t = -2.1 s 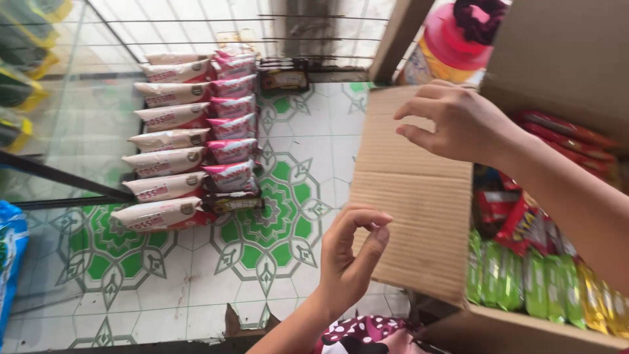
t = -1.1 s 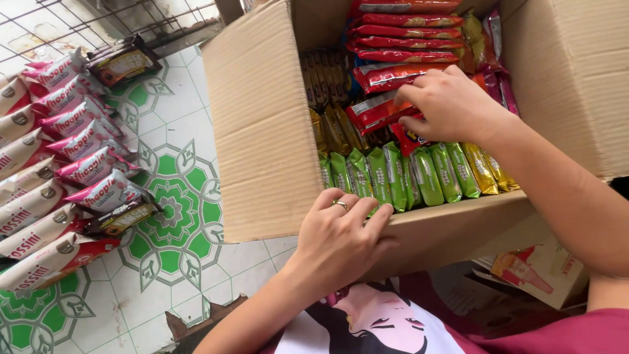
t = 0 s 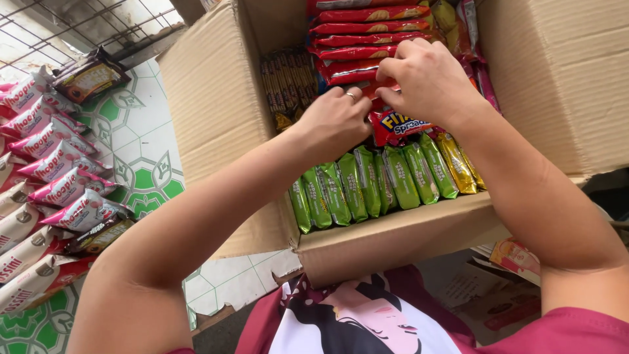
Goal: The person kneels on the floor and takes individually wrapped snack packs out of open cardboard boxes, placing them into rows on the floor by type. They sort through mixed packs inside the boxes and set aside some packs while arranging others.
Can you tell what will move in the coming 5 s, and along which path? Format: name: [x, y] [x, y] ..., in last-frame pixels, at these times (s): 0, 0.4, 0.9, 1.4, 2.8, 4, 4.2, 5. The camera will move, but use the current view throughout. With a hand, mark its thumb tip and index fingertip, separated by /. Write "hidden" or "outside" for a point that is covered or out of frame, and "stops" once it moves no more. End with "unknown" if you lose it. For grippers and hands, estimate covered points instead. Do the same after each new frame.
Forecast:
brown and gold snack pack: hidden hidden hidden hidden [128, 150] [96, 130] [80, 141] [73, 123]
long red and orange cracker pack: [371, 91] [357, 93] [360, 97] [371, 96] hidden hidden hidden hidden
left hand: [345, 134]/[347, 131] [353, 139]/[353, 139] [343, 138]/[341, 132] [341, 132]/[357, 129] [144, 193]/[136, 171] [164, 204]/[170, 198] [157, 210]/[164, 202] [243, 237]/[239, 222]
right hand: [381, 93]/[386, 79] [372, 95]/[381, 84] [373, 84]/[384, 82] [369, 66]/[370, 66] [132, 162]/[125, 150] [97, 128]/[80, 114] [77, 133]/[64, 119] [239, 155]/[241, 137]

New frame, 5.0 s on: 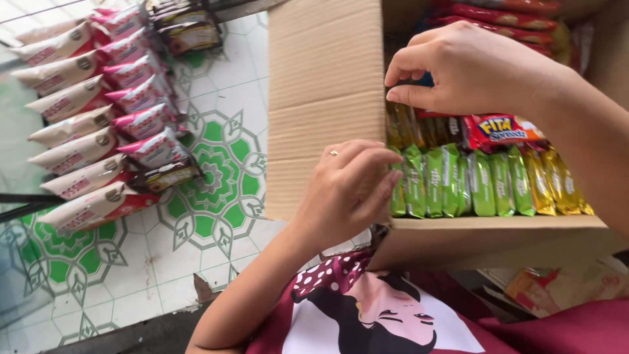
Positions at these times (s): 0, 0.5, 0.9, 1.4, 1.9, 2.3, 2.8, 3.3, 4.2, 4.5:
brown and gold snack pack: hidden hidden hidden hidden hidden hidden [457, 119] [456, 131] [356, 152] [235, 120]
Fita Spreadz cracker pack: [503, 130] [532, 125] [556, 128] [547, 139] stops
left hand: [395, 177]/[394, 161] [415, 192]/[421, 182] [417, 194]/[420, 187] [418, 196]/[422, 190] [417, 196]/[421, 191] [418, 196]/[422, 192] [417, 198]/[421, 193] [423, 203]/[429, 179] [365, 178]/[354, 144] [245, 135]/[239, 119]
right hand: [394, 99]/[395, 84] [456, 130]/[460, 123] [448, 120]/[476, 120] [430, 141]/[468, 111] [439, 139]/[469, 111] [435, 148]/[467, 136] [456, 133]/[488, 127] [489, 127]/[493, 116] [352, 134]/[319, 80] [276, 139]/[261, 109]

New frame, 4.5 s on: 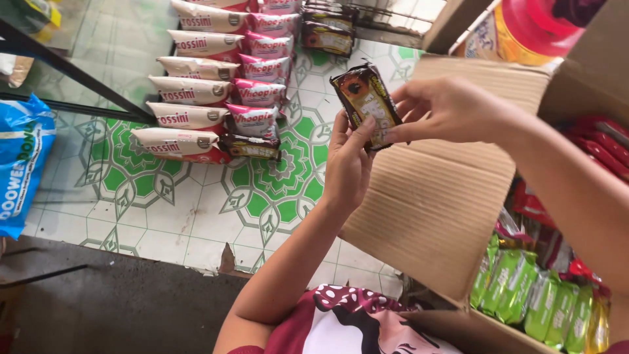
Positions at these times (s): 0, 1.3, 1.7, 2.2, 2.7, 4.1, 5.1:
brown and gold snack pack: [366, 104] [323, 42] [322, 31] stops
left hand: [367, 121]/[367, 105] [330, 63]/[323, 51] [346, 61]/[345, 54] [429, 91]/[432, 85] [564, 218]/[568, 206] [555, 225]/[557, 209] [551, 209]/[570, 168]
right hand: [395, 136]/[389, 105] [340, 43]/[341, 25] [355, 24]/[359, 8] [476, 80]/[482, 64] [550, 184]/[548, 180] [555, 206]/[524, 195] [583, 186]/[589, 164]

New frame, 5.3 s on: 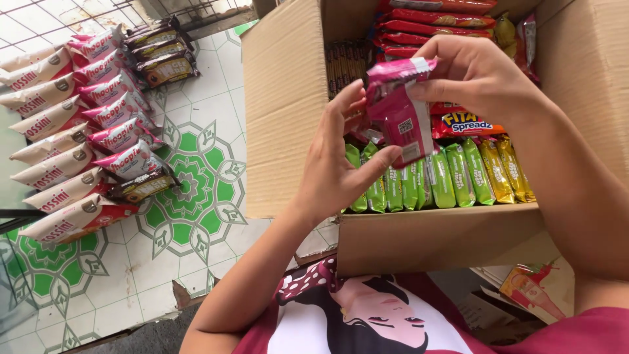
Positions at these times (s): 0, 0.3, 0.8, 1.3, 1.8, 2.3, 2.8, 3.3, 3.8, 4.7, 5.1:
magenta Overload snack pack: [403, 128] [385, 136] [375, 127] [417, 100] [348, 130] [360, 135] [286, 165] [178, 204] [164, 107] stops
magenta Overload snack pack: [398, 76] [353, 83] [313, 110] [328, 128] [290, 129] [296, 141] [221, 196] [126, 272] [158, 220] [176, 171] [167, 130]
left hand: [394, 150]/[356, 83] [372, 139]/[351, 87] [324, 126]/[313, 101] [308, 133]/[312, 105] [322, 146]/[299, 114] [330, 159]/[290, 124] [260, 203]/[231, 174] [147, 264]/[121, 248] [159, 228]/[152, 219] [180, 181]/[174, 174] [180, 152]/[172, 143]
right hand: [418, 91]/[412, 73] [386, 83]/[371, 70] [393, 132]/[385, 113] [408, 114]/[423, 85] [384, 138]/[370, 137] [364, 141]/[352, 112] [280, 180]/[263, 159] [173, 230]/[151, 213] [163, 116]/[148, 104] [166, 166]/[164, 153] [178, 132]/[175, 122]

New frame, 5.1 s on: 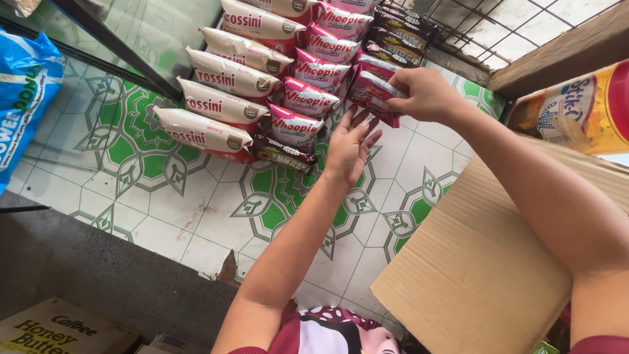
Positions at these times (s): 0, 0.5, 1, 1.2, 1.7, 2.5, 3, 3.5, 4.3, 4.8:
magenta Overload snack pack: [377, 95] [371, 95] [397, 117] stops
magenta Overload snack pack: hidden hidden hidden hidden outside hidden hidden outside outside [410, 340]
left hand: [364, 123]/[359, 103] [366, 116]/[358, 96] [378, 168]/[383, 156] [403, 222]/[407, 197] outside outside outside outside outside [342, 308]/[383, 309]
right hand: [386, 107]/[389, 94] [383, 102]/[388, 84] [406, 85]/[414, 67] [454, 124]/[464, 114] outside [544, 298]/[545, 276] unknown

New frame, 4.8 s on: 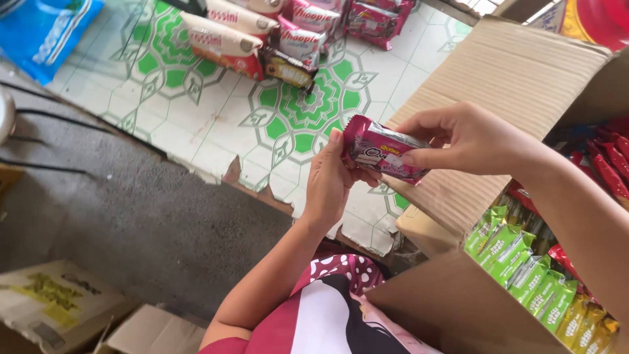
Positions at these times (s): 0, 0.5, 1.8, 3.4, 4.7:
magenta Overload snack pack: [386, 150] [397, 28] [364, 35] [384, 7] [384, 7]
long red and orange cracker pack: [617, 199] [617, 199] [617, 199] [617, 199] outside
left hand: [331, 135]/[366, 144] [346, 75]/[351, 67] [360, 53]/[360, 41] [435, 258]/[493, 225] [454, 233]/[481, 215]
right hand: [409, 162]/[391, 136] [407, 34]/[410, 19] [373, 46]/[380, 18] [612, 149]/[628, 140] [605, 225]/outside

